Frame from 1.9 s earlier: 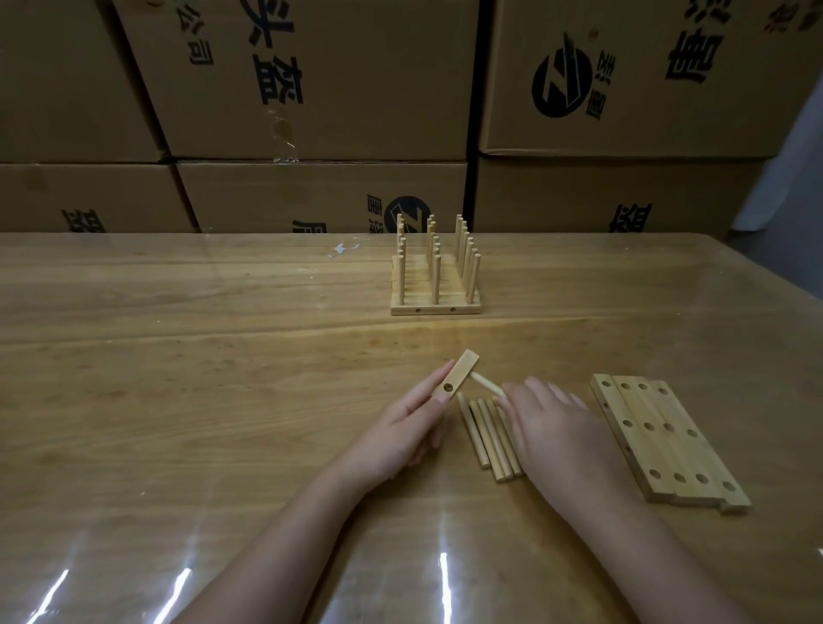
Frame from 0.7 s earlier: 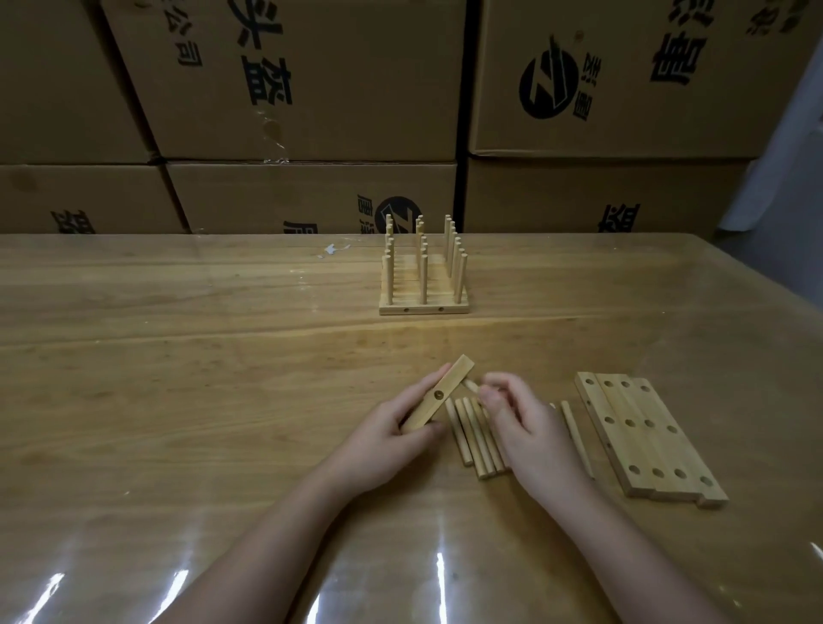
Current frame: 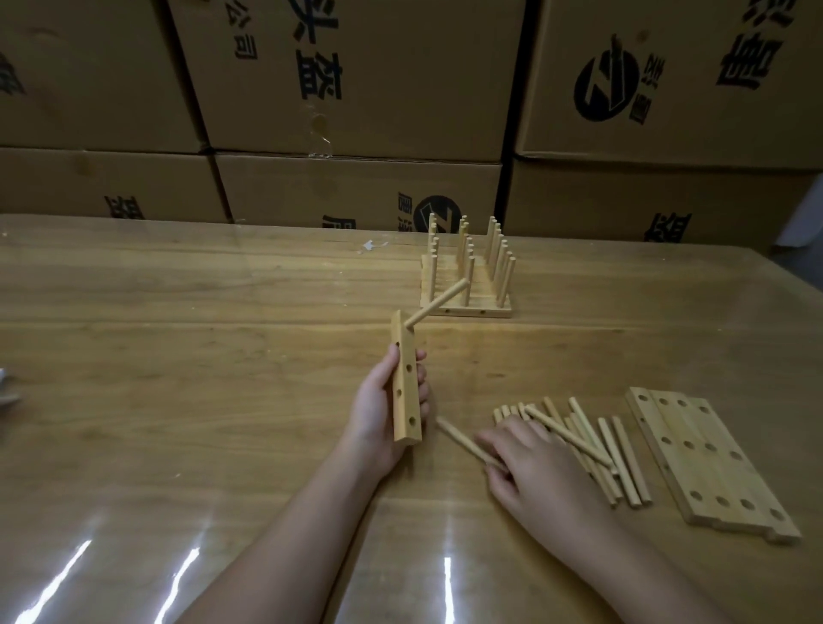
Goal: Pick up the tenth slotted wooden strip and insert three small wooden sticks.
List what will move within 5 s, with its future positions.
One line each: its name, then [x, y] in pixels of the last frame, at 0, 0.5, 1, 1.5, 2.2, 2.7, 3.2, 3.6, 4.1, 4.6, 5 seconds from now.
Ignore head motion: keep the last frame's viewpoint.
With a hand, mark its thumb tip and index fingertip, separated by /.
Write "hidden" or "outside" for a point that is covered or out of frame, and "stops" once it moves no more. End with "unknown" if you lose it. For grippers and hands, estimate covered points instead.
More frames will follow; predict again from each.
wooden strip with holes: [405, 377] [431, 399] [435, 404] [439, 408] [443, 414] [447, 421] [451, 423] [452, 418] [456, 417] [464, 426] [467, 429]
small wooden stick: [437, 302] [504, 342] [513, 360] [514, 370] [520, 357] [528, 374] [529, 382] [523, 371] [526, 383] [538, 397] [544, 401]
small wooden stick: [473, 446] [485, 419] [488, 420] [494, 423] [516, 430] [510, 436] [513, 437] [513, 431] [509, 433] [515, 446] [519, 453]
left hand: [400, 344]/[428, 356] [441, 363]/[472, 381] [450, 370]/[465, 392] [458, 377]/[464, 398] [460, 381]/[482, 410] [464, 381]/[479, 417] [469, 385]/[482, 419] [463, 382]/[479, 404] [473, 379]/[481, 406] [470, 386]/[492, 409] [478, 390]/[488, 417]
right hand: [478, 462]/[463, 432] [490, 433]/[481, 438] [500, 439]/[484, 415] [508, 443]/[499, 428] [497, 429]/[480, 410] [489, 436]/[478, 420] [488, 437]/[477, 423] [488, 427]/[478, 416] [496, 438]/[484, 421] [491, 433]/[483, 434] [493, 436]/[490, 465]

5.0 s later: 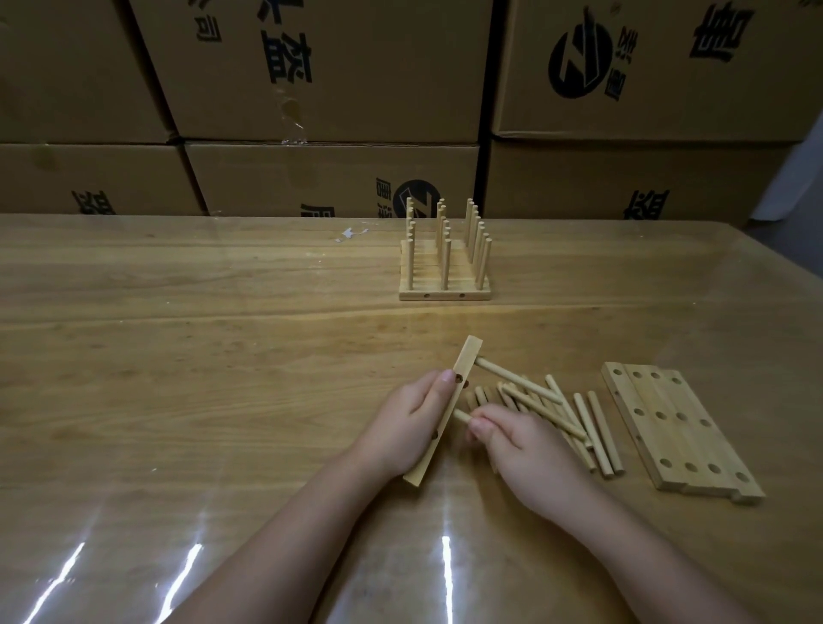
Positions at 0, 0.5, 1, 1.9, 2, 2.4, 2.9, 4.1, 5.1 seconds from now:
wooden strip with holes: [444, 410] [431, 395] [399, 368] [407, 376] [406, 375] [393, 368] [397, 371] [404, 380] [404, 375]
small wooden stick: [518, 380] [500, 350] [418, 291] [436, 297] [434, 296] [435, 301] [448, 314] [463, 328] [460, 322]
small wooden stick: [494, 431] [482, 404] [429, 332] [441, 341] [438, 339] [441, 347] [451, 364] [460, 379] [460, 375]
small wooden stick: hidden hidden hidden [456, 403] [455, 403] [446, 416] [450, 419] [449, 442] [456, 437]
left hand: [452, 371]/[465, 397] [439, 357]/[457, 375] [383, 335]/[419, 349] [393, 338]/[428, 361] [392, 335]/[426, 356] [386, 332]/[417, 352] [392, 335]/[416, 360] [403, 345]/[426, 370] [400, 342]/[422, 361]
right hand: [469, 416]/[466, 444] [482, 398]/[469, 376] [519, 393]/[525, 352] [469, 410]/[468, 402] [469, 412]/[466, 405] [468, 423]/[441, 409] [472, 423]/[443, 409] [445, 445]/[432, 437] [441, 444]/[434, 433]

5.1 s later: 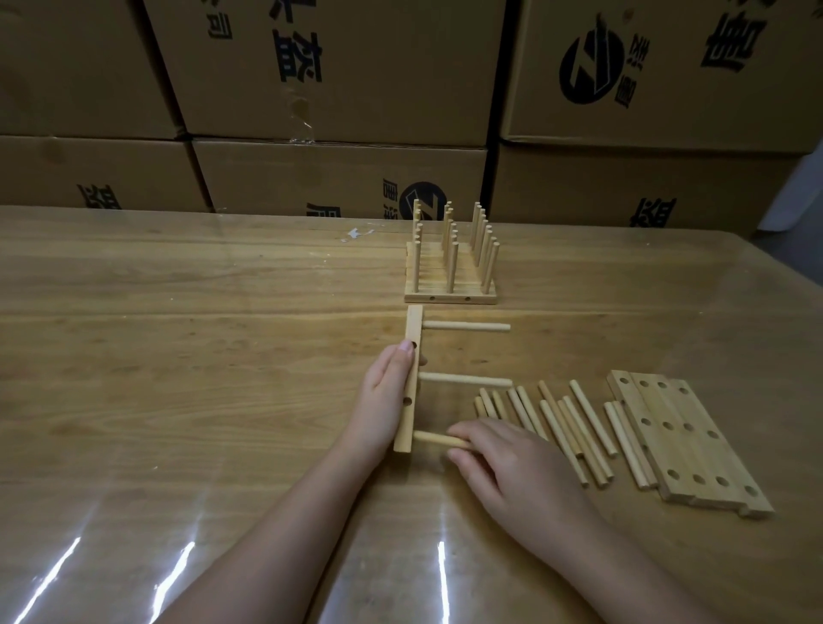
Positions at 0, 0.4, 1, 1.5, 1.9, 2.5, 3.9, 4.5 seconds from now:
small wooden stick: [467, 325] [454, 310] [448, 303] [470, 329] [473, 339] [471, 334] [469, 324] [480, 339]
small wooden stick: [465, 380] [458, 360] [445, 354] [463, 383] [466, 391] [465, 388] [459, 382] [466, 395]
small wooden stick: [462, 443] [487, 421] [453, 441] [451, 445] [454, 449] [452, 447] [443, 451] [441, 458]
right hand: [447, 450]/[439, 437] [467, 425]/[462, 422] [450, 442]/[434, 430] [447, 450]/[424, 432] [448, 450]/[425, 436] [449, 443]/[424, 439] [419, 449]/[431, 457] [419, 445]/[431, 455]

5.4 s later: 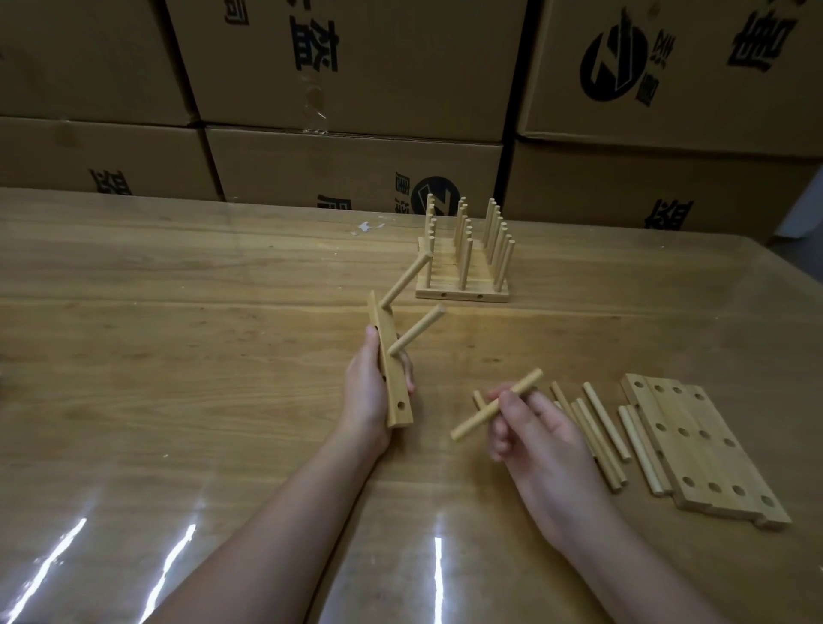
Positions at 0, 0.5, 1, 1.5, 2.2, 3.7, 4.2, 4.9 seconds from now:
wooden strip with holes: [390, 359] [399, 362] [407, 362] [417, 367] [423, 372] [421, 363] [436, 379] [438, 383]
small wooden stick: [405, 280] [429, 286] [467, 309] [481, 323] [493, 336] [464, 298] [510, 344] [516, 352]
small wooden stick: [418, 329] [432, 343] [458, 371] [470, 382] [474, 392] [466, 359] [487, 403] [491, 411]
small wooden stick: [496, 404] [441, 430] [444, 437] [450, 440] [452, 444] [470, 421] [459, 457] [460, 463]
left hand: [371, 324]/[405, 350] [385, 324]/[421, 348] [406, 326]/[426, 352] [417, 331]/[431, 362] [426, 337]/[435, 365] [407, 329]/[439, 351] [443, 345]/[451, 381] [447, 348]/[451, 390]
right hand: [505, 402]/[482, 400] [448, 439]/[426, 420] [442, 442]/[425, 419] [456, 466]/[449, 449] [451, 440]/[433, 429] [473, 413]/[461, 412] [426, 451]/[441, 439] [432, 454]/[454, 467]

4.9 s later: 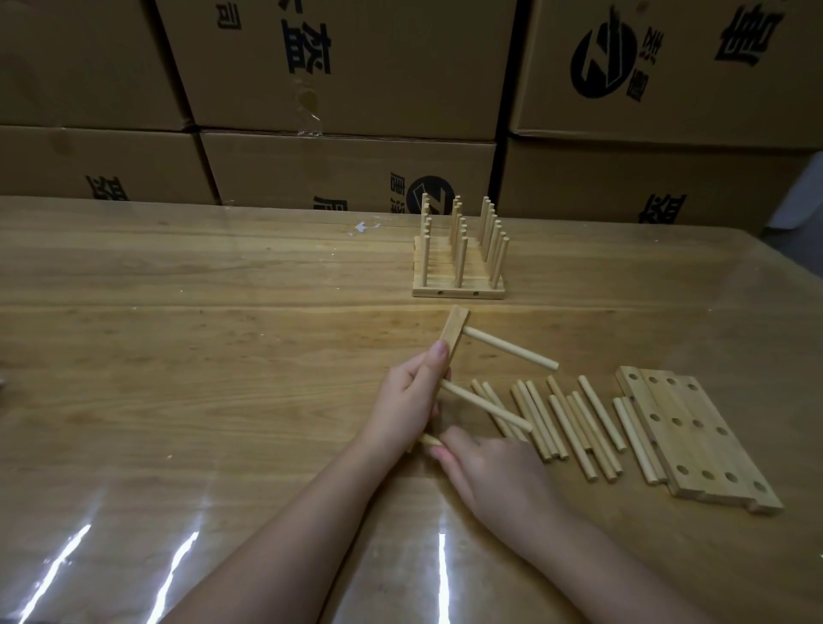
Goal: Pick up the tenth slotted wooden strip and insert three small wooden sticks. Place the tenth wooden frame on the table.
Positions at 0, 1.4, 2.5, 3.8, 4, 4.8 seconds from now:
wooden strip with holes: [436, 380] [442, 361] [461, 324] [459, 299] stops
small wooden stick: [511, 347] [407, 291] [420, 289] [422, 265] stops
small wooden stick: [487, 405] [462, 308] [463, 289] [463, 266] stops
small wooden stick: [459, 457] [515, 326] [501, 288] [501, 267] stops
left hand: [443, 345]/[448, 387] [446, 361]/[441, 345] [426, 318]/[417, 309] [440, 344]/[447, 333] [455, 377]/[466, 369] [445, 377]/[453, 363]
right hand: [431, 449]/[453, 462] [495, 383]/[500, 365] [528, 378]/[530, 365] [511, 390]/[499, 378] [549, 393]/[540, 360] [642, 406]/[635, 383]

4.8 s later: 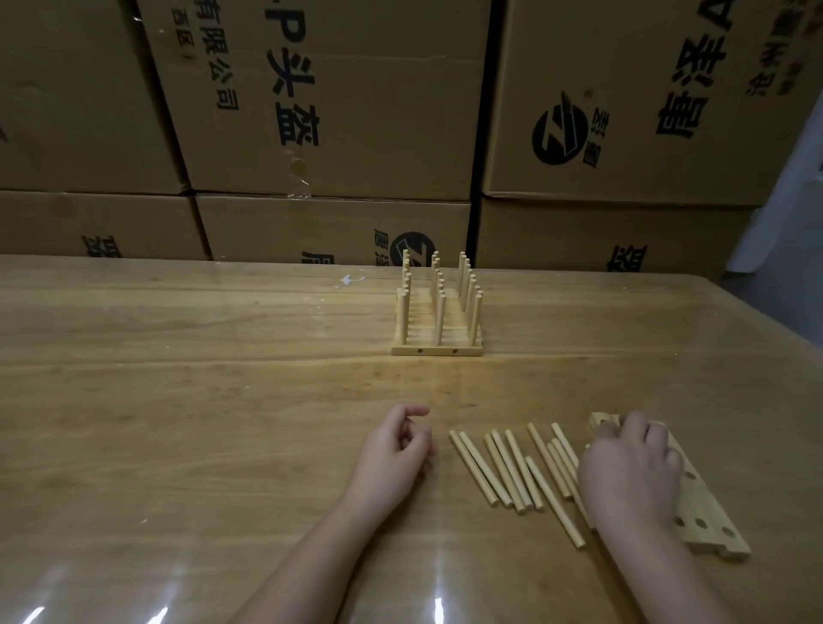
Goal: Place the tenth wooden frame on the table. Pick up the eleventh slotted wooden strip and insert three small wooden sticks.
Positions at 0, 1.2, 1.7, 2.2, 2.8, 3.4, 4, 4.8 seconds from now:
wooden strip with holes: [622, 473] [574, 436] [435, 478] [374, 410] [379, 413] [398, 429] [414, 441] [418, 448]
small wooden stick: [473, 467] [473, 467] [473, 464] [472, 462] [458, 469] [477, 419] [477, 420] [490, 423]
left hand: [424, 428]/[432, 414] [447, 435]/[457, 453] [457, 438]/[467, 450] [376, 377]/[412, 376] [380, 378]/[417, 386] [406, 394]/[421, 371] [427, 413]/[446, 394] [438, 420]/[451, 400]
right hand: [613, 452]/[607, 429] [579, 400]/[579, 371] [453, 454]/[470, 403] [448, 472]/[453, 427] [456, 495]/[456, 471] [478, 437]/[472, 428] [482, 436]/[468, 412] [496, 443]/[489, 420]

